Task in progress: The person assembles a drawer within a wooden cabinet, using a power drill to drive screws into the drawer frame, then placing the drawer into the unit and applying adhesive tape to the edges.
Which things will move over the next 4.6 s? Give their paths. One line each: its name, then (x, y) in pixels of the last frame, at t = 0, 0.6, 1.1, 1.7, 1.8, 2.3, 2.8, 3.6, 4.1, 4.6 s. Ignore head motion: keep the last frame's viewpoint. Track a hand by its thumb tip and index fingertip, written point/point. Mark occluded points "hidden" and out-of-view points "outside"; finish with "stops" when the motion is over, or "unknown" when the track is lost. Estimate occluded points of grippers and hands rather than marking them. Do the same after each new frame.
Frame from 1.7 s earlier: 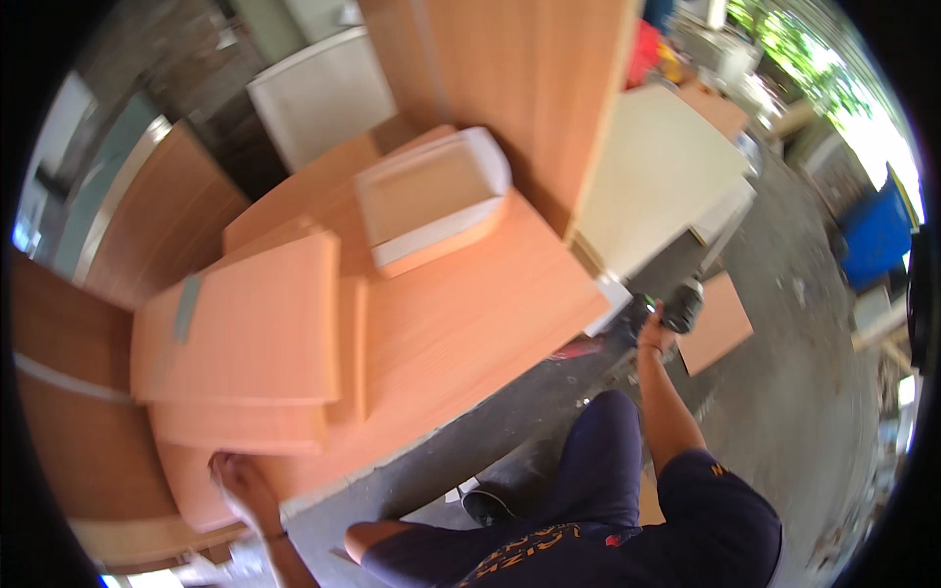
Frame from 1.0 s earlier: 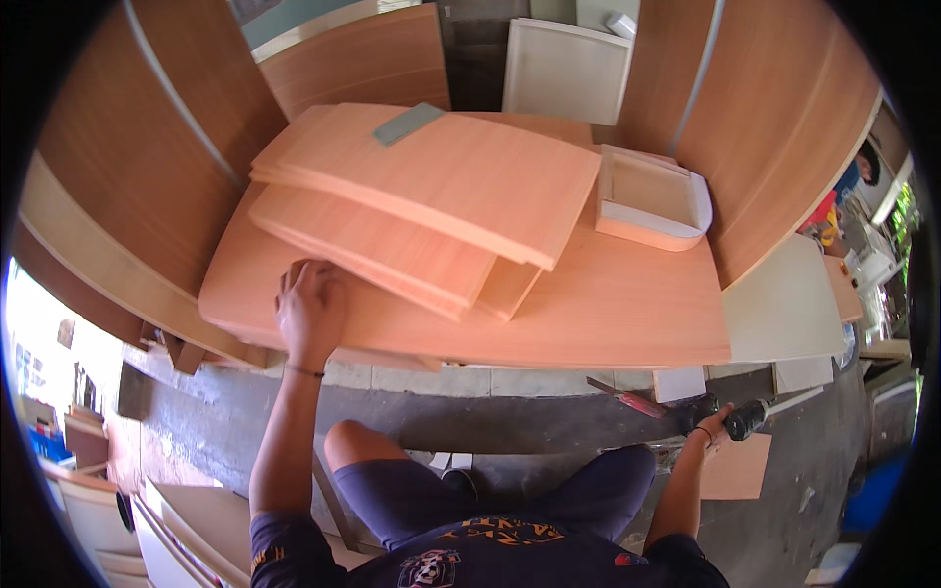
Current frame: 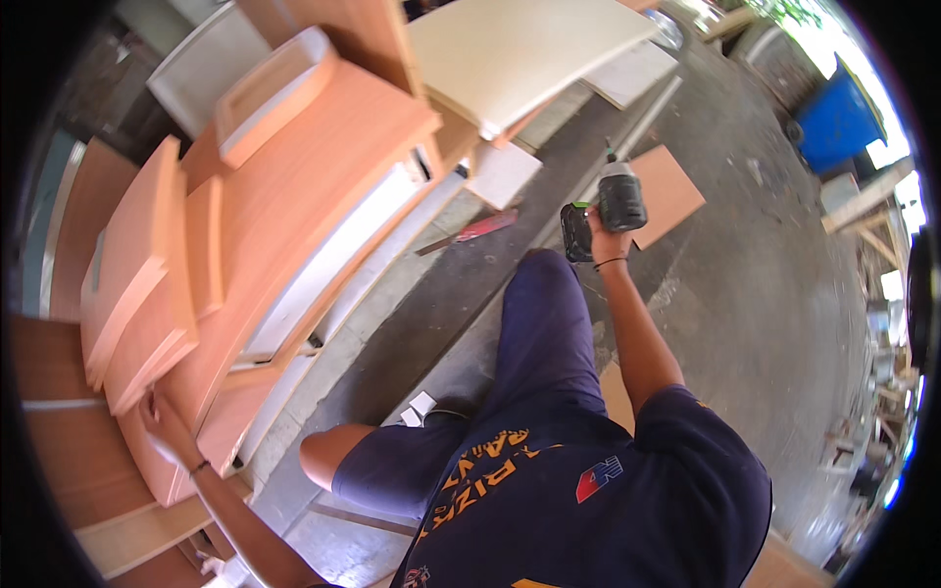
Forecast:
black cordless power drill: (616, 203) (613, 284) (609, 298) (613, 291) (614, 295) (604, 318) stops
white drawer with wood-grain front: (235, 416) (235, 416) (235, 416) (235, 416) (235, 416) (235, 416) (235, 416) (235, 416) (205, 377) (206, 394)
left hand: (154, 390)/(147, 389) (260, 366)/(197, 349) (338, 216)/(316, 183) (325, 228)/(308, 209) (273, 316)/(250, 305) (195, 423)/(159, 410) (206, 399)/(163, 406) (195, 418)/(164, 428) (228, 405)/(229, 376) (222, 438)/(220, 402)
right hand: (587, 209)/(600, 200) (592, 284)/(602, 284) (592, 306)/(604, 304) (593, 303)/(601, 299) (592, 306)/(596, 305) (483, 226)/(491, 177) (309, 219)/(260, 194) (325, 176)/(262, 189) (326, 166)/(279, 158) (315, 170)/(280, 147)

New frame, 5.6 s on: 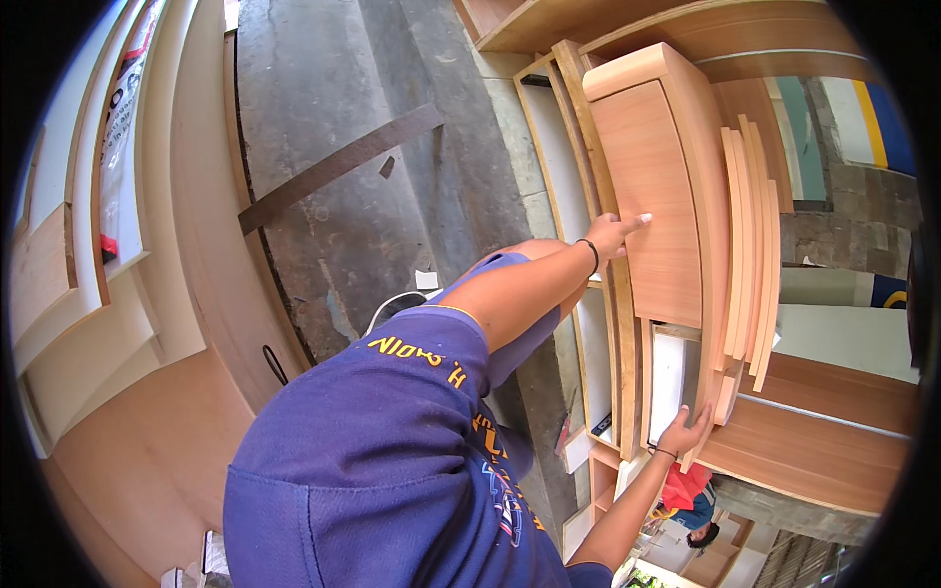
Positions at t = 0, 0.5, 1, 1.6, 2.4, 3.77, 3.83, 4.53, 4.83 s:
white drawer with wood-grain front: (656, 203) (653, 201) (605, 222) (618, 211) (641, 204) (627, 199) (627, 198) (643, 209) (647, 211)
left hand: (647, 216)/(629, 225) (643, 220)/(625, 228) (593, 232)/(595, 235) (600, 215)/(585, 215) (636, 206)/(615, 212) (639, 155)/(605, 158) (639, 155)/(605, 158) (662, 197)/(619, 179) (671, 194)/(623, 173)

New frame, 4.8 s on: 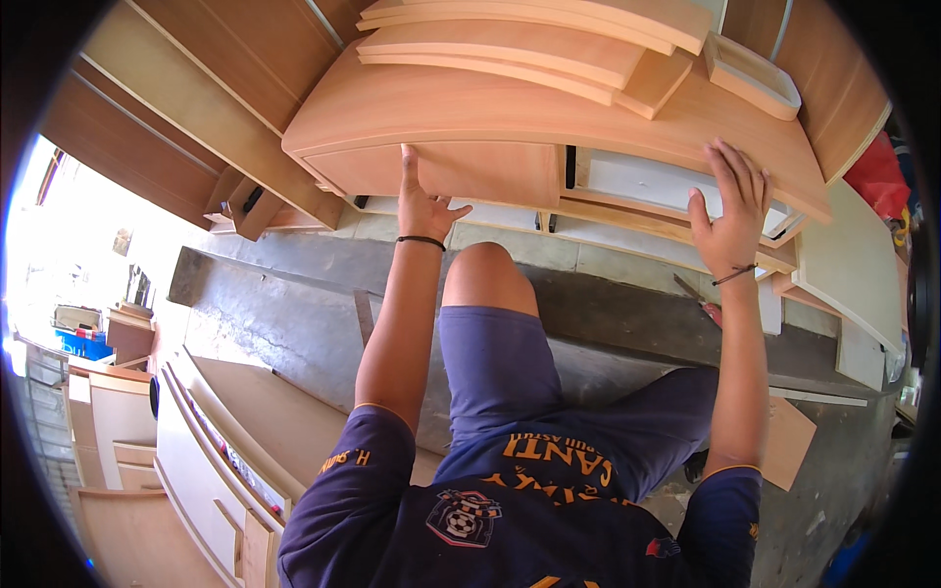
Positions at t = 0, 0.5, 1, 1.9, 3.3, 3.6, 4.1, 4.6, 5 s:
white drawer with wood-grain front: (429, 172) (434, 171) (434, 171) (424, 164) (417, 249) (417, 249) (417, 249) (414, 240) (426, 171)
gray-green laminate shim strip: hidden hidden hidden outside outside outside outside outside (761, 108)
gray-green laminate shim strip: hidden hidden hidden hidden hidden (475, 169) (422, 165) (458, 299) (474, 197)
left hand: (407, 148)/(420, 165) (411, 147)/(401, 111) (411, 147)/(397, 112) (386, 169)/(425, 182) (466, 165)/(470, 144) (458, 183)/(468, 170) (422, 175)/(418, 156) (461, 295)/(456, 292) (472, 198)/(473, 193)
right hand: (701, 190)/(707, 148) (702, 190)/(708, 148) (704, 191)/(709, 150) (698, 190)/(703, 152) (706, 193)/(711, 151) (711, 192)/(714, 156) outside outside (730, 5)/(731, 27)

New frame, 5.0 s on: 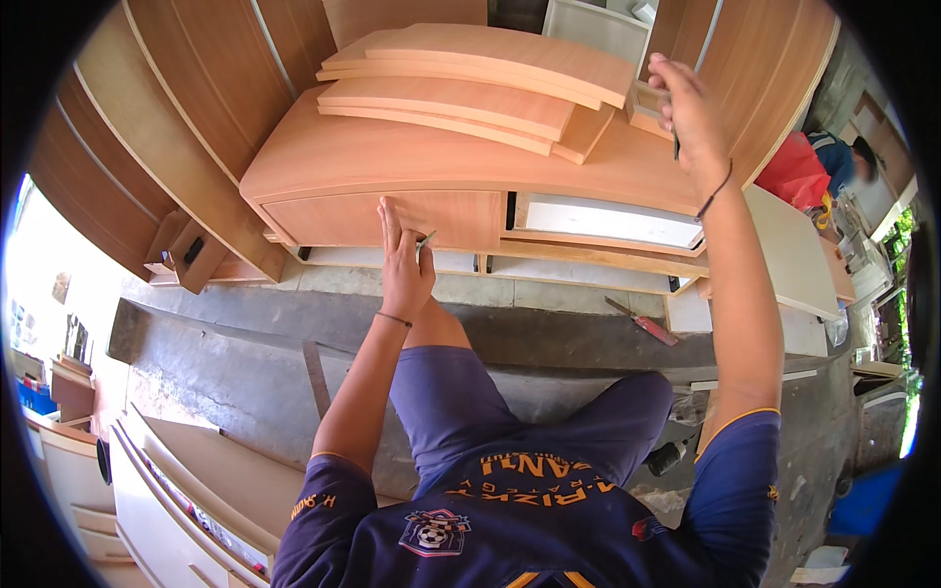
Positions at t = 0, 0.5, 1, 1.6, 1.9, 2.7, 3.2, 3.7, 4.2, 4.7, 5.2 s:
wood-grain drawer front panel: (503, 57) (517, 59) (637, 169) (625, 251) (621, 230) (620, 221) (621, 229) (596, 226) (623, 230) (614, 231) (595, 216)
gray-green laminate shim strip: (676, 144) (648, 139) (740, 305) (714, 320) (711, 302) (714, 287) (710, 306) (710, 299) (711, 294) (709, 274) (706, 253)
gray-green laminate shim strip: (425, 243) (412, 257) (516, 315) (533, 275) (547, 269) (542, 268) (549, 271) (530, 268) (550, 270) (551, 271) (525, 263)
left hand: (423, 243)/(424, 239) (417, 255)/(413, 246) (509, 279)/(527, 274) (546, 253)/(544, 259) (546, 234)/(541, 243) (541, 233)/(540, 239) (537, 233)/(545, 243) (519, 229)/(527, 235) (544, 232)/(544, 242) (540, 231)/(545, 240) (517, 226)/(521, 225)
right hand: (655, 61)/(654, 80) (635, 85)/(637, 98) (766, 264)/(759, 249) (722, 291)/(721, 275) (716, 265)/(715, 253) (715, 249)/(713, 248) (710, 250)/(709, 249) (698, 248)/(703, 246) (714, 248)/(715, 248) (705, 246)/(706, 249) (694, 244)/(696, 242)

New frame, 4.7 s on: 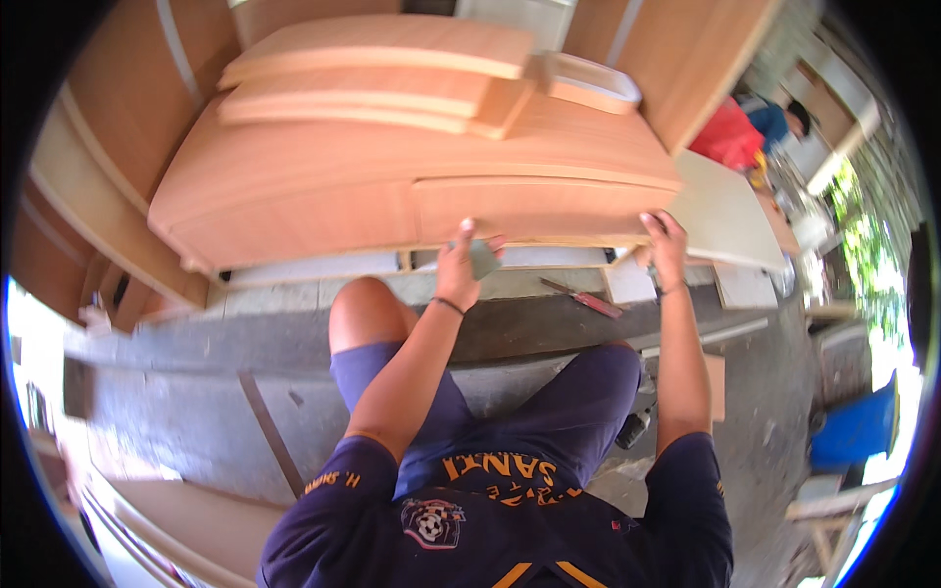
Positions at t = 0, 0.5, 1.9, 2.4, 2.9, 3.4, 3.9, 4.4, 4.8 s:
wood-grain drawer front panel: (544, 210) (532, 199) (545, 193) (532, 194) (533, 203) (537, 209) (532, 210) stops
gray-green laminate shim strip: (647, 241) (640, 220) hidden (622, 216) (638, 225) (653, 238) (669, 226) (651, 202) (644, 194)
gray-green laminate shim strip: (481, 260) (451, 256) (428, 248) (438, 251) (466, 258) (483, 263) stops
left hand: (464, 220)/(471, 229) (439, 217)/(443, 216) (430, 204)/(431, 211) (434, 211)/(423, 217) (445, 218)/(461, 226) (471, 228)/(477, 231) stops
right hand: (643, 215)/(644, 218) (631, 214)/(633, 212) (632, 212)/(632, 205) (627, 213)/(635, 207) (634, 215)/(644, 210) (646, 217)/(650, 216) (689, 226)/(693, 212) (675, 203)/(680, 206) (667, 190)/(670, 192)

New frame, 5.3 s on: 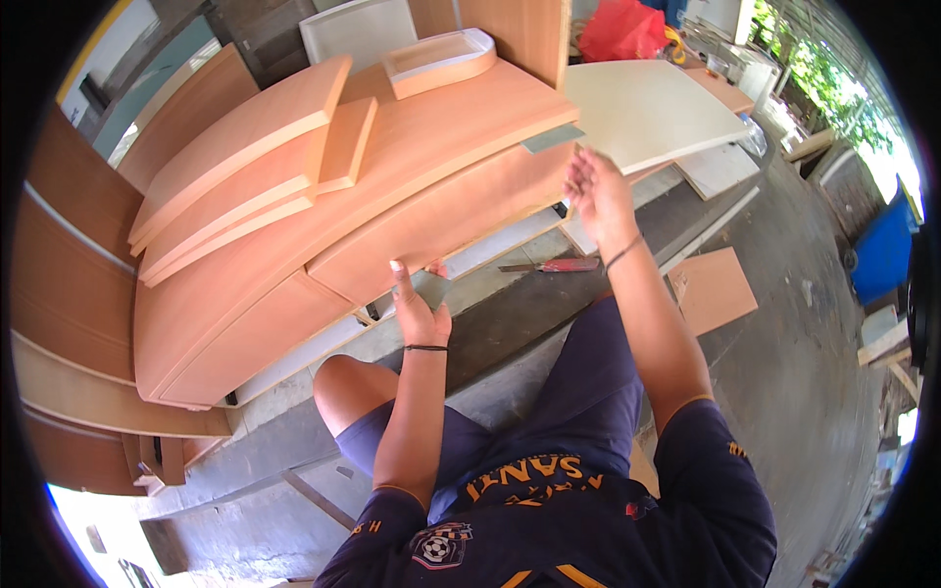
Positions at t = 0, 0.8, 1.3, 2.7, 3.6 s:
gray-green laminate shim strip: (428, 288) (431, 290) (433, 287) (485, 265) (394, 229)
right hand: (589, 151)/(580, 154) (562, 133)/(559, 143) (568, 133)/(561, 140) (507, 252)/(502, 243) (408, 199)/(426, 194)

